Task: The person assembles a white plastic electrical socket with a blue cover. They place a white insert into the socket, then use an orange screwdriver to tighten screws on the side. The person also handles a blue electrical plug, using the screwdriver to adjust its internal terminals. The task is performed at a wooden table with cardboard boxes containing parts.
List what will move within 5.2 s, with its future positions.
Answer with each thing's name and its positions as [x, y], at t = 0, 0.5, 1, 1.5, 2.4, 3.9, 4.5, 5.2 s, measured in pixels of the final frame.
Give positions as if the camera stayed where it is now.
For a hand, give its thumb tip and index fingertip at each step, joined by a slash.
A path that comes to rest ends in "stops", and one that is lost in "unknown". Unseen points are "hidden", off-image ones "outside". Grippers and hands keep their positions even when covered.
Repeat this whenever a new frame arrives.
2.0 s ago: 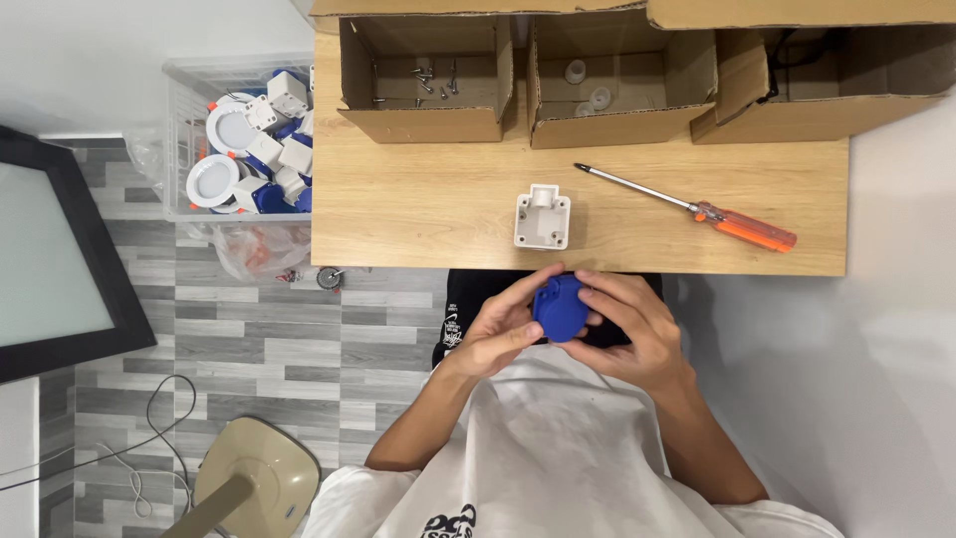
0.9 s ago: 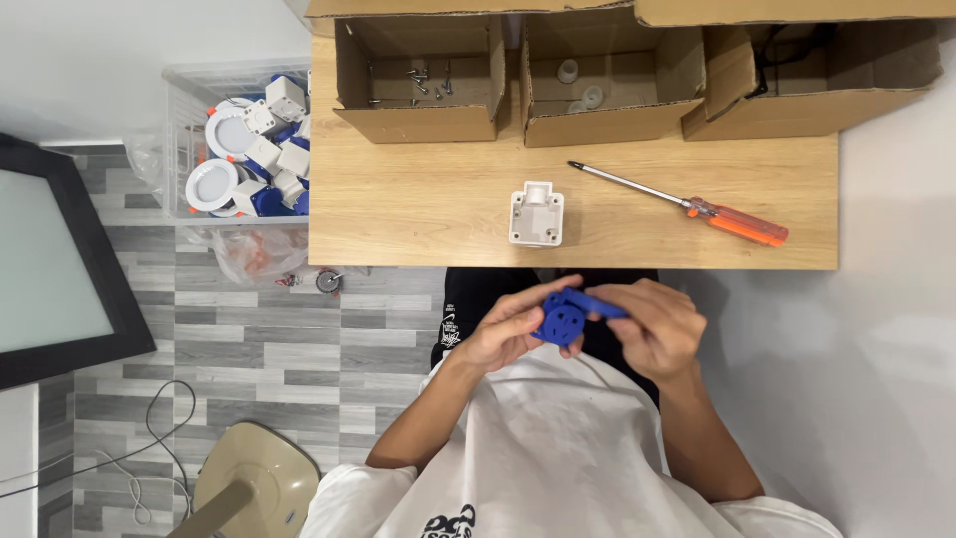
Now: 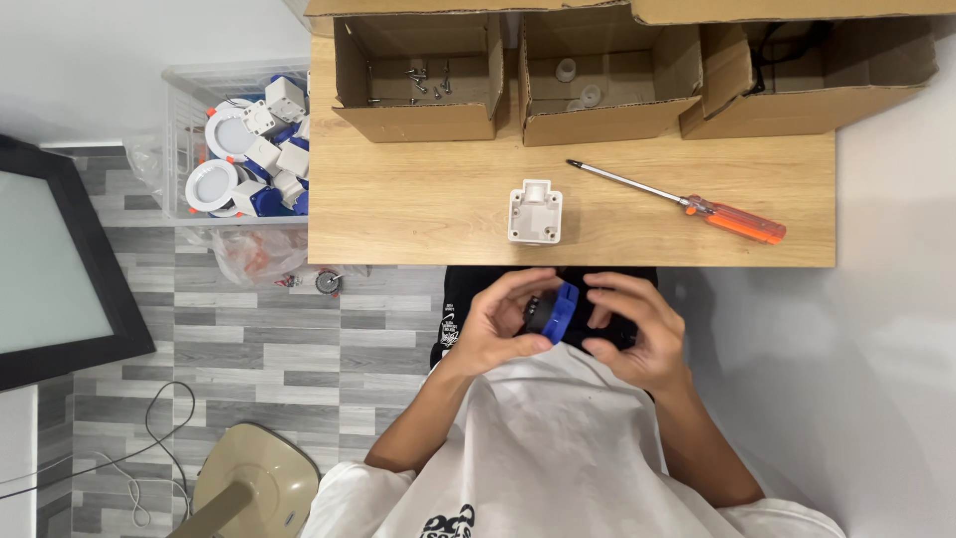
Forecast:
blue socket cover with black insert: [553, 312] [558, 312] [564, 301] [568, 302] [564, 303] [559, 308] [556, 305] outside
left hand: [551, 351]/[548, 268] [567, 320]/[566, 288] [571, 335]/[557, 273] [576, 335]/[564, 281] [562, 322]/[560, 292] [576, 347]/[558, 275] [564, 334]/[560, 294] outside
right hand: [585, 338]/[592, 293] [591, 312]/[580, 280] [601, 310]/[594, 280] [592, 317]/[588, 278] [595, 311]/[585, 280] [596, 315]/[592, 286] [591, 312]/[587, 276] [544, 250]/[559, 190]

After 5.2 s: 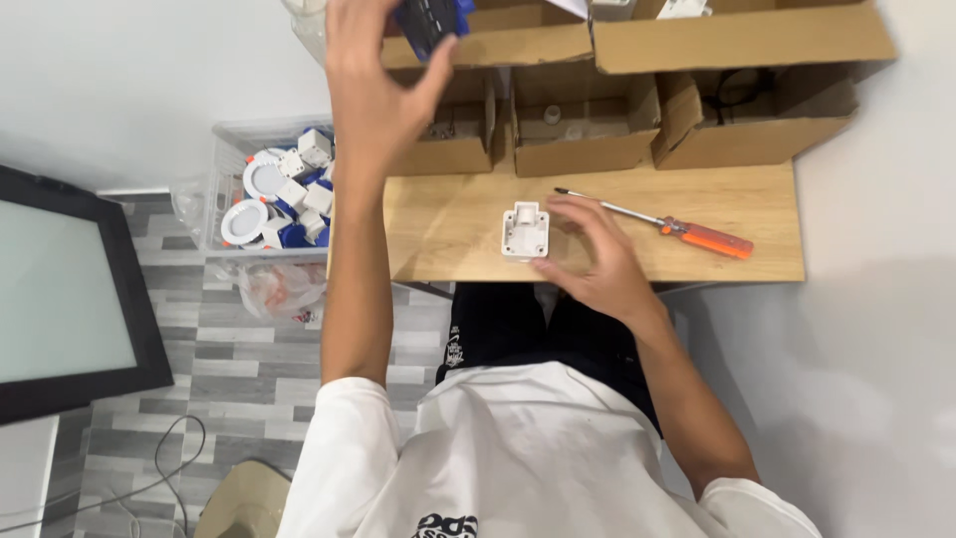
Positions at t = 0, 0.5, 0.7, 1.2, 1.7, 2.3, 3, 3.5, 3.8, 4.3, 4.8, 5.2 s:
blue socket cover with black insert: [432, 21] [408, 25] stops
white plastic socket housing: [524, 233] [529, 231] [537, 234] [549, 214] [544, 228] [550, 218] [543, 220] [542, 223] [550, 220] [553, 223] [559, 219] [556, 210]
left hand: [449, 34]/outside [448, 17]/outside [523, 172]/[512, 130] [550, 245]/[537, 184] [541, 252]/[542, 212] [548, 253]/[528, 178] [533, 252]/[525, 179] [536, 262]/[532, 185] [546, 251]/[555, 209] [545, 231]/[541, 179] [541, 239]/[538, 182] [545, 227]/[534, 186]
right hand: [535, 261]/[547, 209] [524, 264]/[538, 194] [527, 268]/[551, 193] [536, 262]/[572, 184] [560, 242]/[567, 190] [546, 257]/[583, 187] [550, 249]/[570, 190] [543, 259]/[566, 193] [542, 255]/[570, 185] [542, 254]/[578, 204] [540, 244]/[581, 203] [547, 233]/[571, 187]

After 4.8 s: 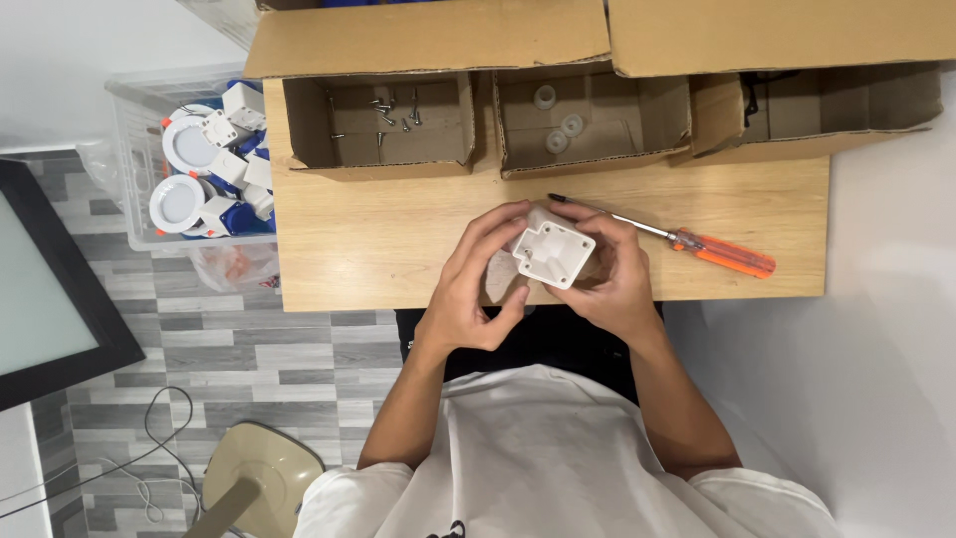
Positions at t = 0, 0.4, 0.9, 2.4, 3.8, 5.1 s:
white plastic socket housing: [553, 251] [549, 238] [543, 238] outside outside outside
white socket with blue cover: hidden hidden hidden hidden [172, 208] [228, 181]
left hand: [532, 284]/[527, 218] [536, 268]/[522, 220] [532, 268]/[521, 261] [518, 276]/[525, 270] [347, 280]/[359, 263] [258, 193]/[210, 164]
right hand: [529, 274]/[579, 229] [536, 260]/[566, 209] [539, 280]/[575, 191] outside [481, 281]/[478, 264] [486, 262]/[481, 253]

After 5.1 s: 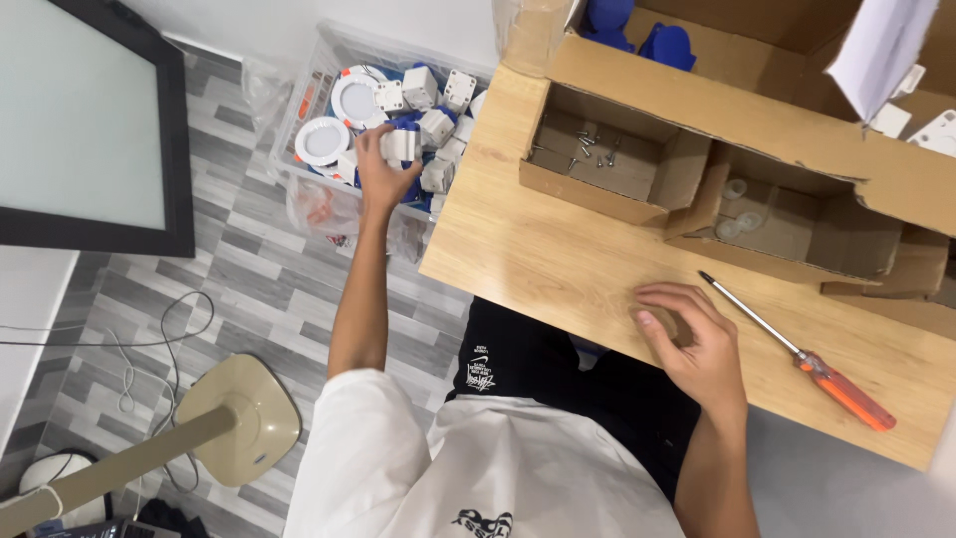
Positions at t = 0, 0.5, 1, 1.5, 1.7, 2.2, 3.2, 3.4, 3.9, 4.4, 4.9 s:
white socket with blue cover: [400, 146] [516, 253] [667, 335] [657, 333] [654, 332] [660, 331] [660, 332] [662, 331] [667, 338] [675, 341] [659, 335]
small white threaded cap: hidden hidden [648, 333] [637, 327] [637, 328] [641, 330] [644, 327] [644, 327] [638, 324] [622, 299] [655, 284]
left hand: [413, 165]/[390, 126] [525, 295]/[499, 208] [691, 368]/[665, 299] [672, 350]/[686, 332] [676, 349]/[679, 330] [674, 358]/[675, 330] [678, 356]/[674, 315] [678, 358]/[650, 330] [671, 347]/[686, 332] [681, 343]/[680, 315] [716, 320]/[729, 298]
right hand: [639, 310]/[637, 301] [643, 321]/[643, 303] [633, 350]/[663, 299] [624, 354]/[654, 303] [624, 355]/[653, 302] [628, 356]/[654, 300] [632, 353]/[655, 299] [636, 349]/[655, 299] [632, 351]/[655, 297] stops

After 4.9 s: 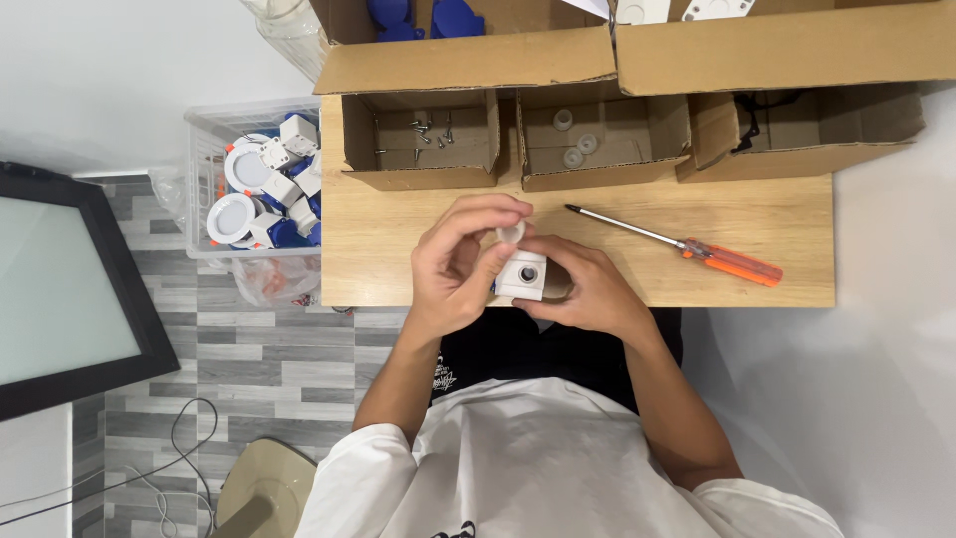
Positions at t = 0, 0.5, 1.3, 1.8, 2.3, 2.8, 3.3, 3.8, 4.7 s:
white socket with blue cover: [518, 275] [517, 273] [513, 276] [498, 263] [506, 268] stops
small white threaded cap: [511, 230] [562, 123] stops
orange-handled screwdriver: [692, 248] [692, 248] [692, 248] [699, 261] [707, 292] [691, 315] [675, 316] stops
left hand: [519, 242]/[519, 219] [545, 167]/[546, 161] [510, 294]/[538, 279] [502, 303]/[512, 227] [535, 302]/[498, 245] [548, 301]/[508, 250] [547, 299]/[508, 250] [548, 302]/[509, 249] [542, 295]/[511, 250]
right hand: [520, 305]/[516, 247] [520, 304]/[518, 247] [695, 272]/[728, 237] [718, 280]/[745, 266] [759, 305]/[771, 293] [745, 320]/[756, 312] [728, 319]/[739, 310] [726, 305]/[717, 301] [722, 308]/[708, 296]

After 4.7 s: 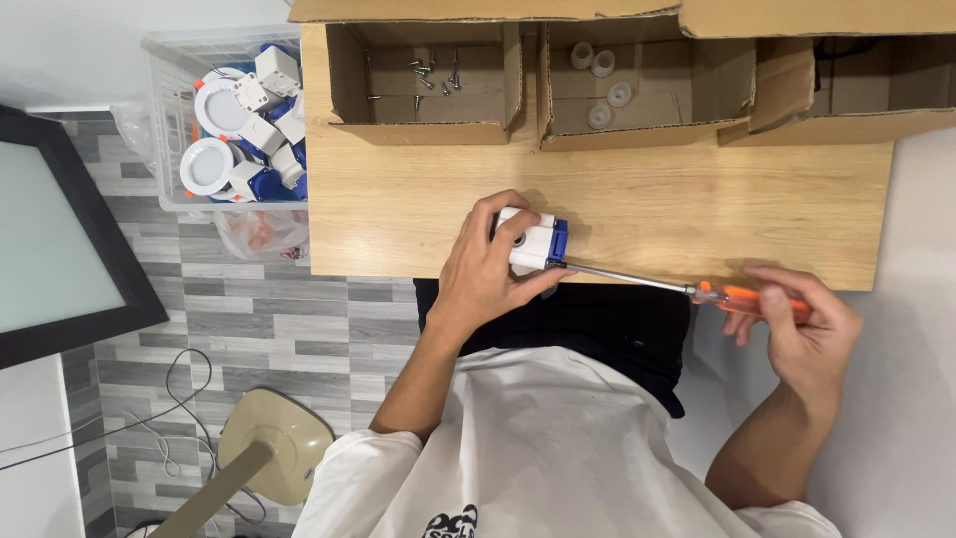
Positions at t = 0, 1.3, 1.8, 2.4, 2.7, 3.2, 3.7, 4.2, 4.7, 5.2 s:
left hand: [567, 269]/[534, 217] [569, 270]/[535, 216] [545, 269]/[535, 216] [546, 268]/[536, 215] [545, 268]/[536, 215] [546, 267]/[535, 215] [549, 258]/[532, 206] stops
right hand: [765, 288]/[748, 272] [761, 286]/[744, 282] [768, 287]/[756, 266] [765, 282]/[747, 270] [747, 309]/[765, 292] [760, 285]/[752, 279] [739, 323]/[771, 287] [751, 309]/[770, 290] [759, 282]/[760, 275] [770, 280]/[751, 271]

